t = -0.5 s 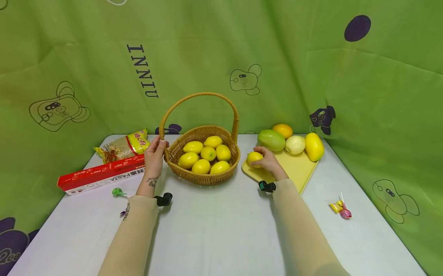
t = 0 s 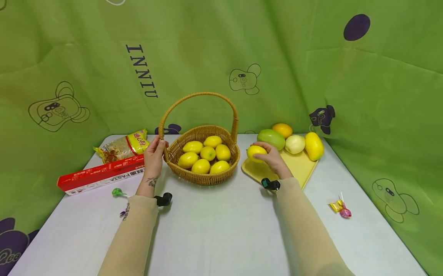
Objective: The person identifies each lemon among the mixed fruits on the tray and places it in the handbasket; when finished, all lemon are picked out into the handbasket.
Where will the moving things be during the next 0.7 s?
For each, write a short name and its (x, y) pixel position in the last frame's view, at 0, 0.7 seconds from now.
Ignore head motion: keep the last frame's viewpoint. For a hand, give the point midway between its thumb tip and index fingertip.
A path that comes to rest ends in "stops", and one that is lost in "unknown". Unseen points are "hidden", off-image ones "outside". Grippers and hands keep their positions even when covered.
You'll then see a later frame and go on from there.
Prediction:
yellow lemon: (257, 153) (227, 151)
right hand: (253, 150) (223, 149)

